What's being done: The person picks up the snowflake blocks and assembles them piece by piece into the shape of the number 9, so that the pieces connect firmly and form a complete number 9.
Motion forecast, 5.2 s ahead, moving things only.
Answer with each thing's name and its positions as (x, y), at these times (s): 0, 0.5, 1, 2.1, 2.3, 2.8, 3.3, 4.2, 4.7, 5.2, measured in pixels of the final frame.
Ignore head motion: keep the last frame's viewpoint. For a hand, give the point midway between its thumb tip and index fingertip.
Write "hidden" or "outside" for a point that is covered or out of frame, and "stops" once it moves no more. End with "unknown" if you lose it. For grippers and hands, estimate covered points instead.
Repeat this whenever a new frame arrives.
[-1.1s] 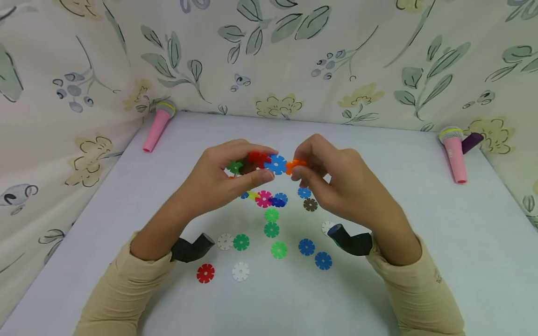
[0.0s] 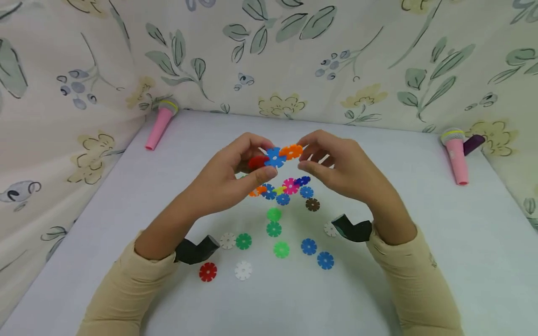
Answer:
multicolored snowflake block chain: (267, 189) (257, 182) (256, 189) (248, 195) (249, 195) (260, 197) (266, 197) (264, 196) (252, 189) (252, 188)
orange snowflake block: (291, 152) (282, 158) (276, 158) (270, 157) (272, 158) (275, 155) (280, 158) (274, 161) (258, 156) (250, 154)
light green snowflake block: (274, 215) (274, 215) (274, 215) (291, 164) (291, 165) (295, 165) (294, 166) (287, 168) (273, 162) (267, 157)
brown snowflake block: (313, 204) (313, 204) (313, 204) (313, 204) (313, 204) (313, 204) (313, 204) (313, 204) (313, 204) (301, 184)
left hand: (274, 163) (273, 164) (271, 165) (264, 153) (267, 156) (269, 154) (273, 156) (279, 163) (272, 164) (266, 159)
right hand: (297, 162) (295, 200) (287, 209) (291, 161) (291, 163) (294, 163) (293, 163) (287, 159) (303, 197) (311, 204)

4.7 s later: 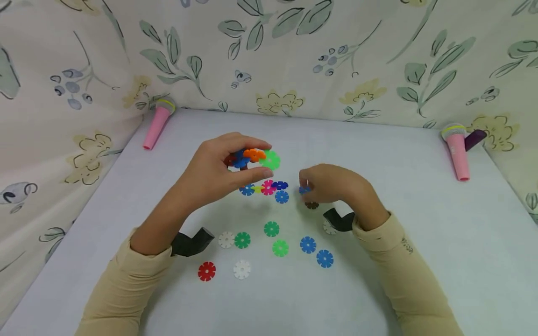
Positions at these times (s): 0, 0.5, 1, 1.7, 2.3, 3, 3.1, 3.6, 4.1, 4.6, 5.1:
multicolored snowflake block chain: (249, 188) (249, 187) (253, 189) (257, 198) (262, 205) (261, 205) (262, 197) (254, 191) (260, 197) (269, 206) (278, 207)
orange snowflake block: (255, 154) (247, 152) (246, 151) (250, 157) (255, 162) (246, 165) (241, 161) (224, 159) (230, 160) (237, 165) (244, 170)
light green snowflake block: (270, 161) (264, 155) (263, 154) (269, 159) (272, 164) (262, 165) (258, 161) (238, 154) (244, 156) (249, 159) (253, 163)
brown snowflake block: (312, 204) (299, 183) (287, 163) (287, 157) (288, 161) (282, 162) (277, 158) (259, 155) (263, 158) (267, 162) (276, 169)
blue snowflake block: (308, 245) (308, 245) (308, 245) (308, 245) (308, 245) (308, 245) (308, 245) (308, 245) (309, 247) (307, 196) (291, 181)
left hand: (269, 163) (263, 157) (266, 156) (272, 163) (275, 167) (274, 168) (269, 164) (257, 155) (260, 158) (264, 161) (270, 170)
right hand: (302, 195) (310, 202) (289, 168) (286, 166) (284, 171) (277, 174) (280, 174) (299, 241) (309, 248) (306, 196) (290, 178)

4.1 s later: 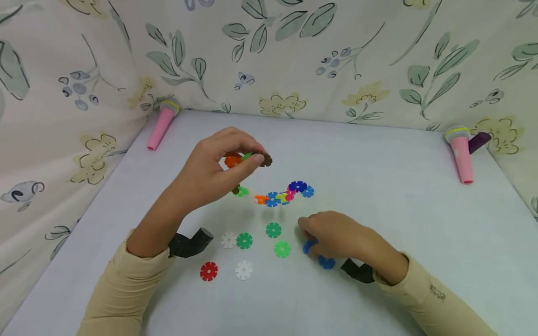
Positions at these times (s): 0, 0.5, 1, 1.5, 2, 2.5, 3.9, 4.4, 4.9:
multicolored snowflake block chain: (262, 198) (271, 207) (280, 208) (279, 205) (286, 208) (281, 214) (271, 207) (272, 205) (280, 205)
orange snowflake block: (233, 161) (240, 166) (247, 171) (249, 173) (255, 179) (248, 176) (239, 171) (236, 168) (235, 169)
light green snowflake block: (247, 157) (251, 160) (255, 164) (260, 167) (265, 173) (260, 169) (249, 171) (246, 168) (245, 169)
brown snowflake block: (266, 160) (269, 162) (277, 170) (279, 173) (281, 178) (278, 171) (264, 165) (259, 160) (253, 157)
blue snowflake block: (310, 248) (309, 197) (293, 182) (297, 181) (293, 188) (295, 179) (280, 173) (276, 167) (273, 161)
red snowflake block: (208, 271) (208, 271) (208, 271) (208, 271) (208, 271) (208, 271) hidden (228, 298) (306, 168)
left hand: (262, 160) (266, 162) (272, 171) (275, 174) (281, 182) (278, 174) (281, 176) (277, 171) (274, 165)
right hand: (311, 250) (308, 198) (292, 179) (296, 179) (295, 185) (322, 163) (215, 287) (229, 298) (297, 179)

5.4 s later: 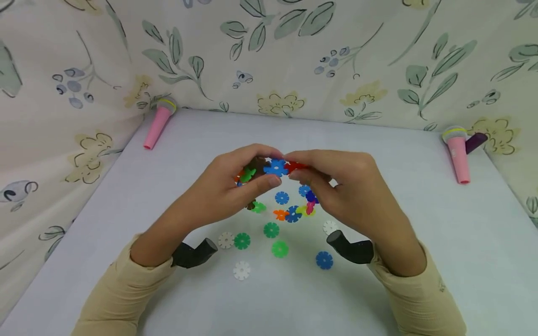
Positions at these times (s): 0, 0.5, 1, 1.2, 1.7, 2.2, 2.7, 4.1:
multicolored snowflake block chain: (280, 213) (282, 212) (259, 207) (263, 202) (261, 207) (261, 209) (256, 203) (256, 179)
light green snowflake block: (248, 175) (242, 173) (231, 173) hidden hidden hidden hidden hidden
brown snowflake block: (259, 165) (252, 161) (243, 165) hidden hidden hidden hidden hidden
blue snowflake block: (277, 168) (269, 163) (257, 169) (251, 166) (239, 165) (235, 159) (236, 158) (227, 144)
red snowflake block: (295, 167) (285, 161) (274, 169) (268, 164) (257, 161) (254, 155) (254, 154) (241, 132)
green snowflake block: (272, 230) (272, 230) (272, 230) (272, 230) (272, 230) (268, 235) (291, 156) (262, 138)
left hand: (280, 172) (276, 170) (267, 173) (265, 170) (258, 167) (253, 161) (255, 159) (243, 136)
right hand: (288, 172) (281, 167) (283, 155) (284, 168) (270, 227) (268, 236) (286, 157) (292, 155)

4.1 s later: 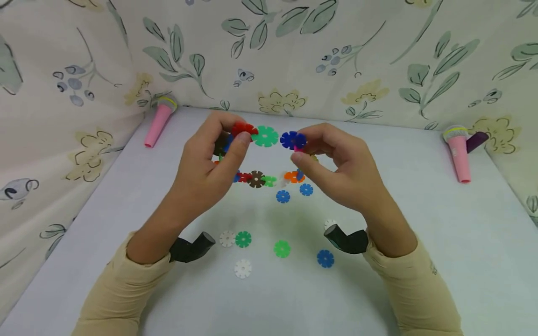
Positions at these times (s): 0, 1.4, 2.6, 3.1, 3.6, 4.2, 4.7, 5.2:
multicolored snowflake block chain: (258, 177) (258, 179) (244, 175) (262, 175) (270, 186) (271, 188) (262, 184) (248, 188)
light green snowflake block: hidden (222, 162) (217, 157) (225, 164) (231, 177) hidden hidden hidden
blue snowflake block: (230, 142) (240, 150) (245, 148) (252, 155) (260, 172) (260, 174) (243, 165) (235, 171)
red snowflake block: (244, 131) (256, 142) (262, 147) (271, 154) (280, 173) (278, 175) (259, 165) (252, 173)
green snowflake block: (266, 136) (275, 149) (273, 158) (290, 163) (297, 184) (291, 188) (271, 181) hidden
white snowflake block: (330, 224) (330, 224) (333, 228) (307, 159) (298, 175) (293, 177) (274, 170) (265, 177)
left hand: (246, 134) (252, 149) (255, 151) (263, 159) (273, 178) (274, 180) (260, 172) (259, 182)
right hand: (294, 153) (287, 157) (333, 227) (304, 160) (296, 173) (291, 175) (285, 195) (281, 248)

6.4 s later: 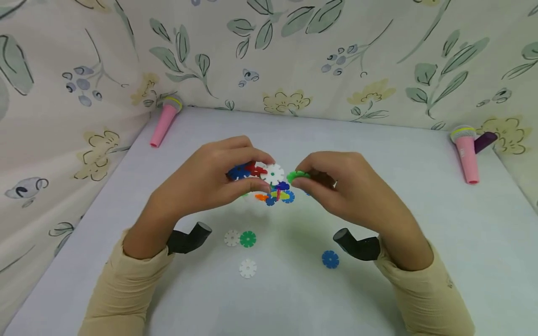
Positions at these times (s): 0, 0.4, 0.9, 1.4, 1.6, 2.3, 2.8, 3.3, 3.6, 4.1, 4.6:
red snowflake block: (256, 170) (262, 174) (262, 177) (251, 163) (249, 161) (246, 159) (254, 161) hidden hidden hidden hidden
white snowflake block: (273, 174) (277, 179) (276, 182) (266, 164) (263, 163) (261, 159) (267, 158) (259, 164) (255, 168) (247, 175) hidden
light green snowflake block: (298, 176) (293, 181) (290, 182) (283, 159) (281, 161) (275, 151) (283, 155) (287, 165) (287, 166) (260, 169) (263, 187)
blue snowflake block: (312, 189) (312, 189) (312, 189) (312, 189) (312, 189) (306, 154) (305, 161) (303, 166) (300, 167) (279, 169) (283, 192)
left hand: (269, 180) (274, 185) (273, 186) (266, 169) (266, 167) (268, 160) (278, 159) (286, 171) (284, 171) (269, 174) (280, 197)
right hand: (295, 187) (291, 190) (289, 191) (310, 167) (307, 181) (304, 162) (303, 157) (301, 163) (296, 163) (289, 175) (287, 200)

